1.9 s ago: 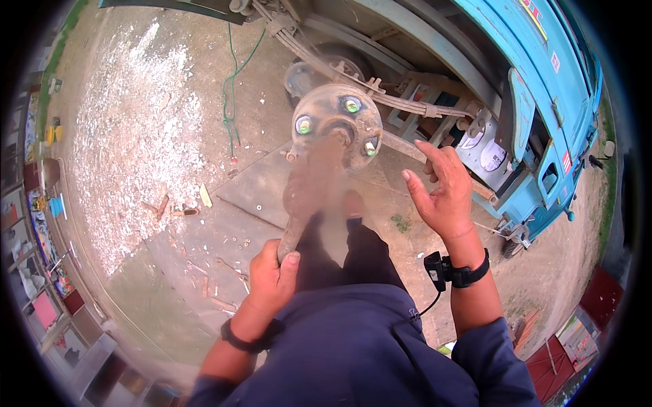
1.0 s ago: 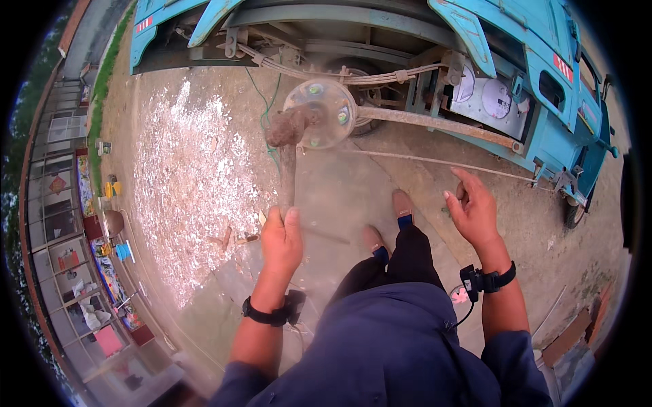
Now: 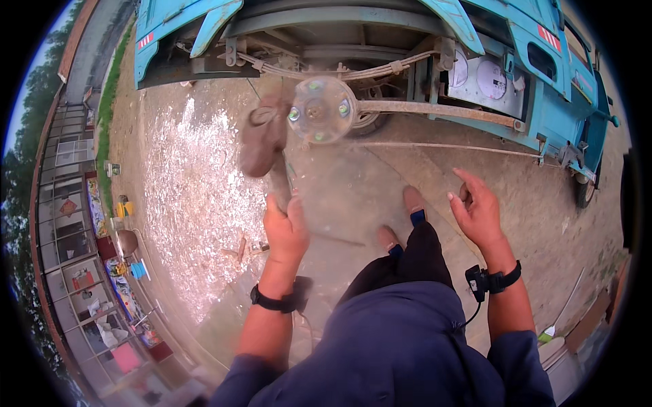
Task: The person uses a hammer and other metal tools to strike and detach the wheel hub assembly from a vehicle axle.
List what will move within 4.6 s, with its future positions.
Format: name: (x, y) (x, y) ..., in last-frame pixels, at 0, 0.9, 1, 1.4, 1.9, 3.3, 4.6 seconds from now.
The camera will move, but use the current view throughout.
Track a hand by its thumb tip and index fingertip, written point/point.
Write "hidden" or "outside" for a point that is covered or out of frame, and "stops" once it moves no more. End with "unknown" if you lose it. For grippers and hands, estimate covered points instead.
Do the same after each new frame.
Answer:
rusty hammer with wooden handle: (277, 175) (275, 164) (264, 162) (260, 176) (293, 170) (305, 161) (282, 163)
left hand: (297, 198)/(287, 197) (288, 196)/(293, 209) (279, 193)/(289, 207) (275, 206)/(287, 220) (303, 207)/(304, 217) (318, 192)/(303, 173) (292, 197)/(292, 210)
right hand: (455, 198)/(459, 171) (390, 146)/(397, 116) (358, 128)/(365, 102) (343, 114)/(350, 105) (348, 115)/(354, 106) (443, 182)/(446, 159) (449, 208)/(455, 187)

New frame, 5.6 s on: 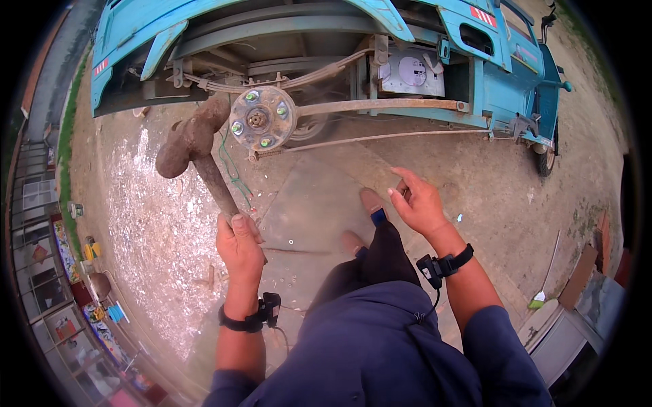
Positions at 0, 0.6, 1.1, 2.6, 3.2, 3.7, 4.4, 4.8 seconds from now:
rusty hammer with wooden handle: (211, 178) (249, 164) (242, 165) (200, 183) (205, 187) (227, 184) (229, 187) (233, 185)
wheel hub drum with four studs: (263, 118) (263, 118) (263, 118) (263, 118) (259, 118) (276, 123) (293, 125) (293, 125)
left hand: (238, 213)/(248, 222) (255, 191)/(258, 202) (248, 193)/(244, 202) (211, 206)/(223, 220) (211, 205)/(221, 219) (225, 201)/(232, 217) (226, 202)/(232, 217) (230, 200)/(238, 213)
right hand: (391, 194)/(394, 171) (390, 190)/(389, 168) (382, 191)/(383, 169) (289, 130)/(300, 103) (284, 126)/(288, 97) (310, 126)/(307, 98) (322, 124)/(325, 98) (321, 124)/(325, 97)

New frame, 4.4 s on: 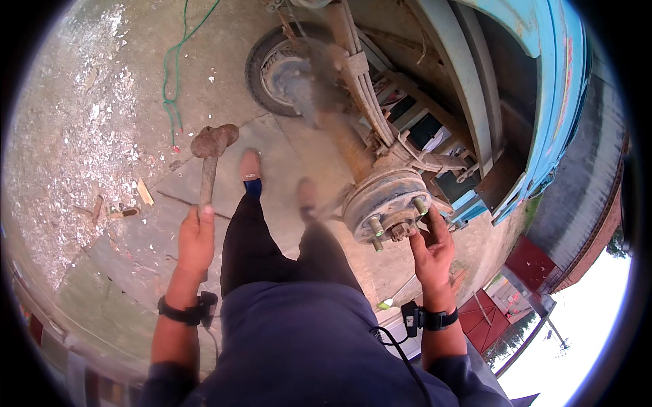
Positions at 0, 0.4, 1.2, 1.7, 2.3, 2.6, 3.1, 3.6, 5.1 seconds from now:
rusty hammer with wooden handle: (209, 175) (215, 172) (223, 175) (212, 181) (219, 189) (219, 192) (220, 193) (225, 208) outside
left hand: (207, 207)/(207, 224) (212, 204)/(214, 219) (217, 209)/(217, 222) (210, 214)/(213, 228) (218, 222)/(220, 235) (218, 224)/(220, 238) (218, 224)/(220, 240) (226, 242)/(226, 253) outside/(392, 402)
right hand: (411, 230)/(426, 203) (413, 231)/(428, 204) (420, 209)/(425, 186) (426, 208)/(433, 187) (399, 237)/(418, 225) (394, 233)/(408, 220) (394, 237)/(408, 222) (399, 238)/(410, 221) (426, 277)/(440, 268)

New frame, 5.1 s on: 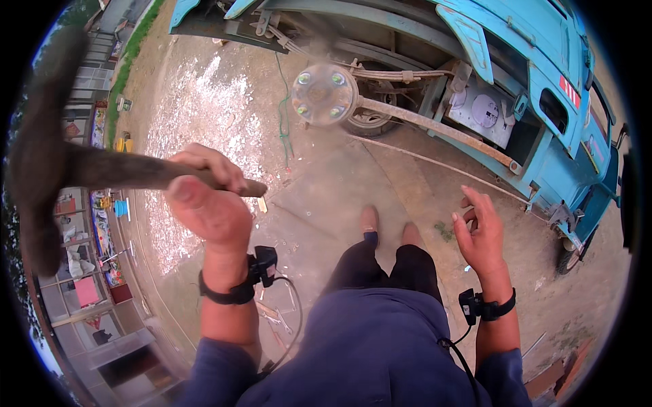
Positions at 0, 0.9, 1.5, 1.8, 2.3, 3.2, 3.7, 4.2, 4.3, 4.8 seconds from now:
rusty hammer with wooden handle: (117, 170) (271, 139) (152, 163) (251, 128) (276, 137) (273, 171) (266, 199) (278, 162) stops
left hand: (178, 193)/(202, 163) (292, 160)/(291, 171) (199, 190)/(219, 176) (274, 159)/(285, 176) (266, 165)/(276, 175) (285, 200)/(283, 204) (254, 206)/(251, 214) (305, 124)/(296, 111) (308, 118)/(299, 104) (306, 108)/(302, 94)
right hand: (455, 219)/(462, 189) (462, 229)/(469, 200) (453, 224)/(458, 194) (462, 225)/(469, 195) (452, 213)/(456, 181) (452, 215)/(454, 181) (342, 128)/(348, 83) (347, 123)/(345, 77) (350, 124)/(342, 77) (349, 128)/(342, 85)

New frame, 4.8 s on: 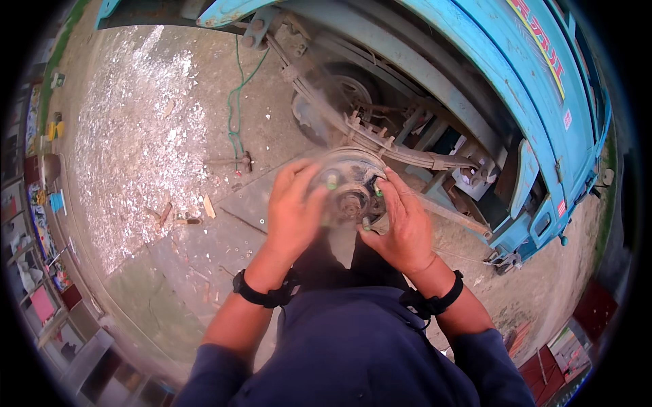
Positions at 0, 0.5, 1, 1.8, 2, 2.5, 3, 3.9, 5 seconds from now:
long rusty pry bar: (255, 227) (255, 227) (255, 227) (255, 227) (255, 227) (255, 227) (258, 232) (266, 235) (289, 259)
left hand: (320, 191)/(315, 167) (318, 194)/(313, 174) (316, 199)/(308, 181) (265, 274)/(264, 274) (254, 277)/(255, 276) (260, 246)/(258, 244) (267, 233)/(264, 237) (258, 228)/(259, 226) (268, 296)/(273, 289)
right hand: (370, 225)/(379, 181) (371, 226)/(375, 180) (373, 225)/(377, 179) (387, 235)/(393, 209) (299, 278)/(296, 264) (273, 265)/(276, 256) (286, 247)/(289, 238) (289, 254)/(293, 245) (285, 254)/(294, 254)

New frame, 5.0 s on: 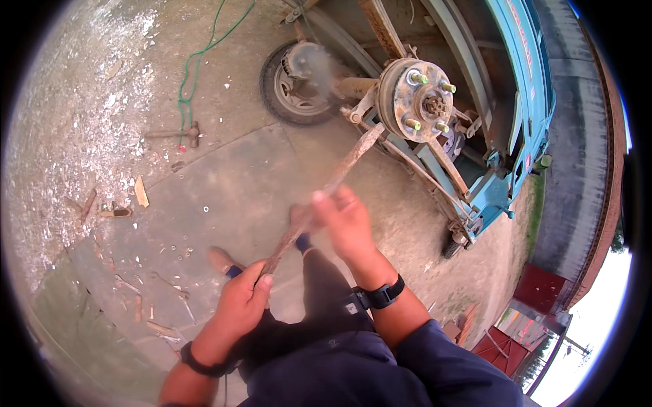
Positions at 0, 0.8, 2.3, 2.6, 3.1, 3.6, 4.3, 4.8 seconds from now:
long rusty pry bar: (318, 202) (323, 192) (231, 284) (232, 293) (196, 334) (183, 327) (181, 305) (170, 314)
left hand: (270, 277)/(272, 266) (266, 273)/(267, 265) (245, 332)/(245, 326) (250, 352)/(253, 347) (227, 386)/(229, 382) (196, 375)/(194, 373) (177, 343)/(174, 342) (155, 357)/(156, 354)
right hand: (316, 193)/(315, 200) (321, 174)/(314, 187) (219, 281)/(221, 282) (223, 294)/(225, 294) (185, 336)/(188, 336) (178, 330)/(182, 327) (195, 317)/(194, 309) (173, 356)/(174, 348)

